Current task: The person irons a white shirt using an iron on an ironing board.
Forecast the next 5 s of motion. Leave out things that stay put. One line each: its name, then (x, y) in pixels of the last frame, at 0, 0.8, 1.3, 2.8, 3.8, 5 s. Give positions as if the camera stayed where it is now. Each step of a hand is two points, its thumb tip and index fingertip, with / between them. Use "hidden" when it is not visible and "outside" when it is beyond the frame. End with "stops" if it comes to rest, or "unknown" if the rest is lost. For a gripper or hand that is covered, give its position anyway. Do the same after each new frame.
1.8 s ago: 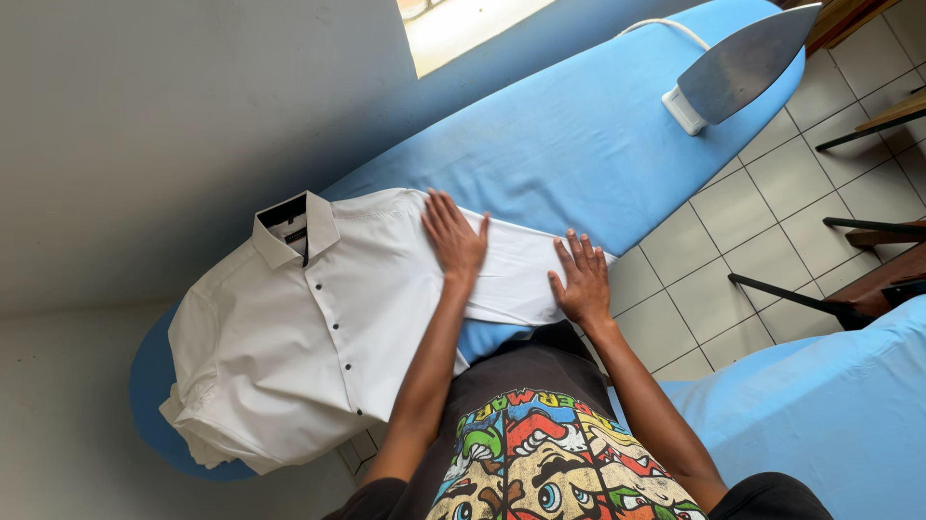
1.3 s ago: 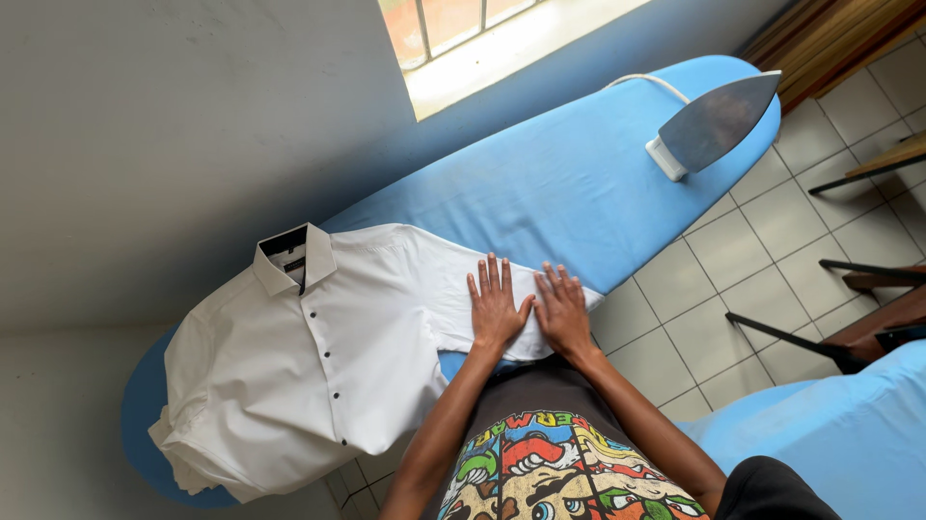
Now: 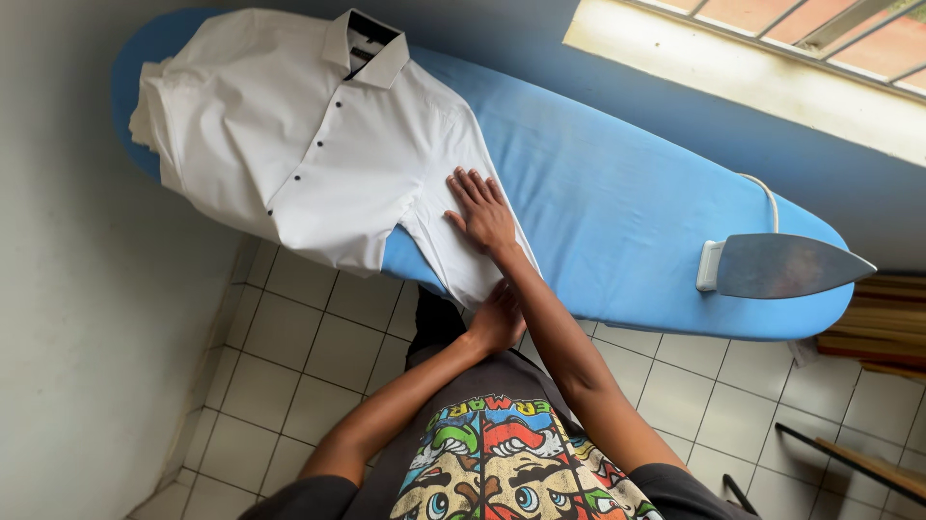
left hand: (528, 316)/(531, 283) (475, 153)/(465, 114) (465, 148)/(464, 94) (478, 158)/(466, 108) (456, 192)/(463, 152) (456, 260)/(470, 228)
right hand: (444, 213)/(450, 177) (448, 210)/(463, 179) (436, 210)/(433, 181) (400, 235)/(394, 208) (439, 200)/(467, 174) (414, 135)/(433, 99)

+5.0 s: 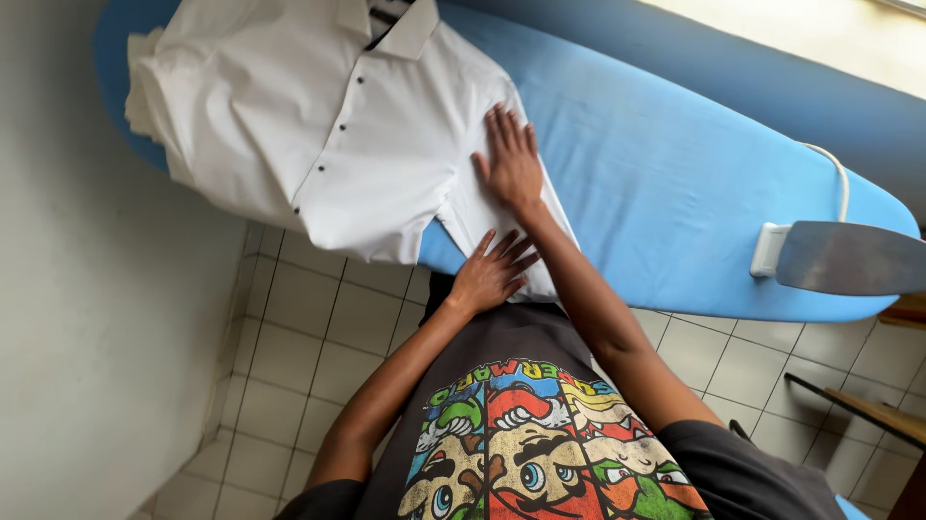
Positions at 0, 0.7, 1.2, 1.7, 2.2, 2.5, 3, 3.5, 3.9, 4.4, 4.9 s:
white clothes iron: (846, 259) (846, 259) (846, 259) (846, 259) (846, 259) (838, 229) (709, 245) (526, 254) (494, 258) (463, 169) (471, 52)
left hand: (524, 284)/(537, 250) (524, 284)/(535, 254) (497, 157)/(482, 123) (526, 166)/(493, 137) (568, 260)/(530, 219) (561, 299)/(541, 251) (525, 240)/(500, 198) (523, 306)/(519, 271) (494, 319)/(489, 320) (462, 224)/(455, 225) (413, 140)/(412, 148)
right hand: (473, 154)/(491, 111) (472, 160)/(467, 124) (500, 250)/(495, 215) (572, 305)/(570, 277) (828, 256)/(871, 242) (830, 218)/(861, 205) (736, 215)/(743, 189) (543, 224)/(540, 181) (497, 236)/(491, 208) (479, 176)/(482, 145) (487, 65)/(499, 44)

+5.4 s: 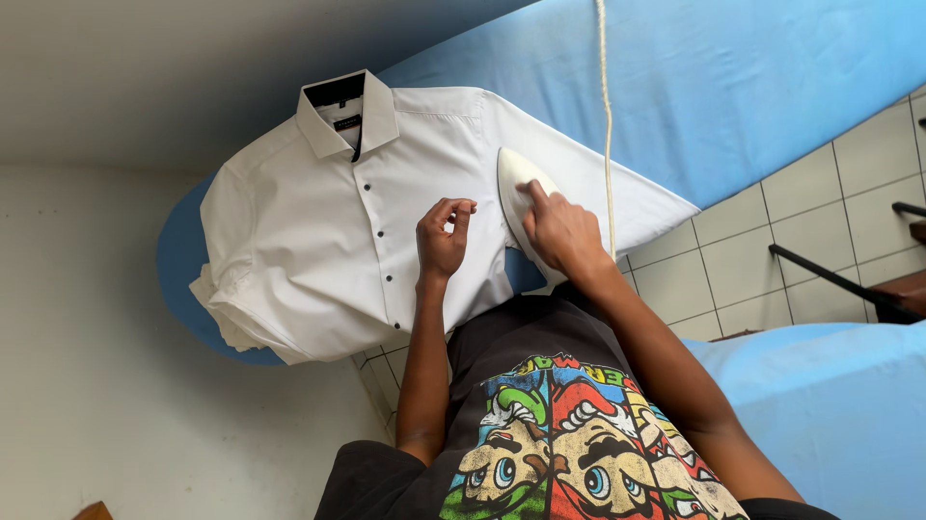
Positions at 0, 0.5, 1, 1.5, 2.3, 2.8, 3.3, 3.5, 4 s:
white clothes iron: (532, 205) (541, 243) (516, 132) (526, 170) (634, 190) (590, 235) (547, 184) (579, 155) (578, 237)
left hand: (467, 201)/(473, 205) (475, 202)/(479, 204) (467, 237)/(469, 233) (471, 240)/(474, 236) (538, 153)/(521, 107) (531, 149)/(518, 107) (446, 103)/(477, 84) (416, 97)/(451, 79) (408, 95)/(446, 81)
right hand: (531, 211)/(526, 187) (539, 257)/(533, 234) (510, 113)/(508, 93) (522, 168)/(516, 150) (636, 181)/(636, 160) (589, 245)/(579, 226) (543, 184)/(535, 168) (576, 147)/(570, 127) (576, 251)/(563, 234)

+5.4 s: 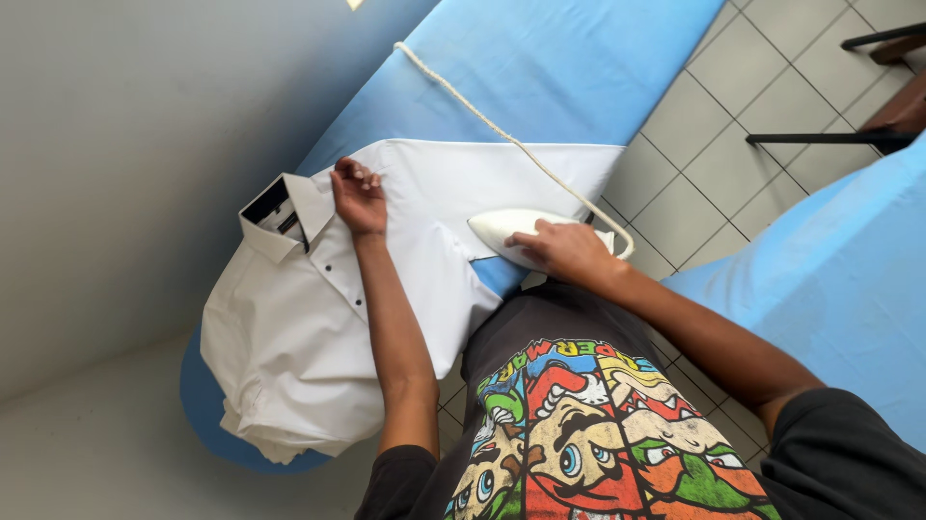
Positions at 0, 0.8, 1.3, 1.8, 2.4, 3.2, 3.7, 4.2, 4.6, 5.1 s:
white clothes iron: (524, 238) (572, 178) (493, 235) (414, 143) (500, 240) (418, 142) (508, 200) (599, 119) (556, 208) (486, 206)
right hand: (523, 254)/(509, 243) (569, 186)/(550, 174) (476, 250)/(464, 233) (391, 133)/(382, 123) (499, 254)/(480, 245) (400, 131)/(391, 119) (504, 210)/(486, 201) (595, 114)/(580, 99) (561, 233)/(541, 224) (469, 217)/(461, 203)

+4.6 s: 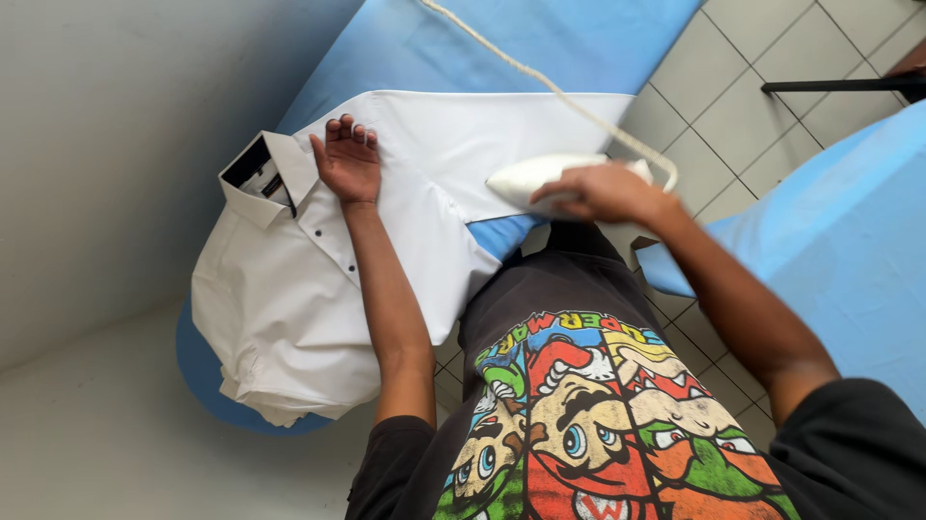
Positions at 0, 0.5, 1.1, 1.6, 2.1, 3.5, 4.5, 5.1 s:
white clothes iron: (553, 185) (478, 183) (461, 165) (452, 141) (569, 164) outside outside outside
left hand: (310, 137)/(335, 127) (310, 137)/(335, 127) (308, 141)/(334, 128) (307, 148)/(334, 130) (301, 145)/(324, 122) (555, 213)/(511, 207) (560, 227)/(537, 232) (523, 247)/(510, 249)
right hand: (557, 211)/(536, 202) (460, 195)/(452, 179) (441, 174)/(430, 162) (443, 148)/(425, 133) (568, 179)/(548, 166) outside outside outside

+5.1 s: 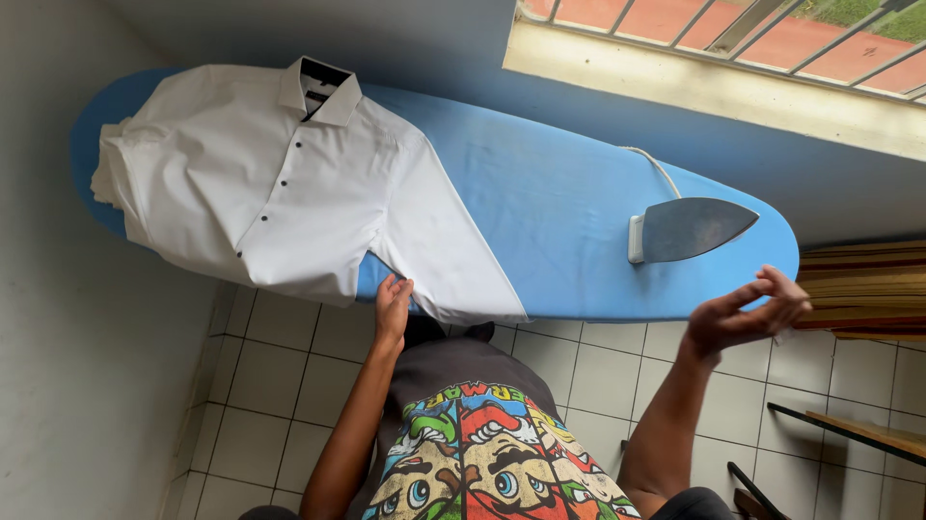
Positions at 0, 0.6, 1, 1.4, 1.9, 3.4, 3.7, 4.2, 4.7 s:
white dress shirt: (287, 188) (271, 197) (272, 199) (242, 169) (231, 160) (240, 166) stops
left hand: (409, 282)/(395, 275) (409, 259)/(405, 260) (409, 251)/(434, 248) (398, 250)/(416, 245) (385, 234)/(389, 222) (376, 247)/(382, 256) (439, 236)/(444, 219) (440, 237)/(451, 204) (449, 242)/(455, 206)
right hand: (766, 283)/(756, 273) (488, 279)/(499, 263) (513, 267)/(513, 273) (501, 243)/(498, 247) (475, 307)/(485, 306) (467, 247)/(488, 225) (443, 234)/(462, 212) (498, 284)/(507, 257) (528, 303)/(527, 290)

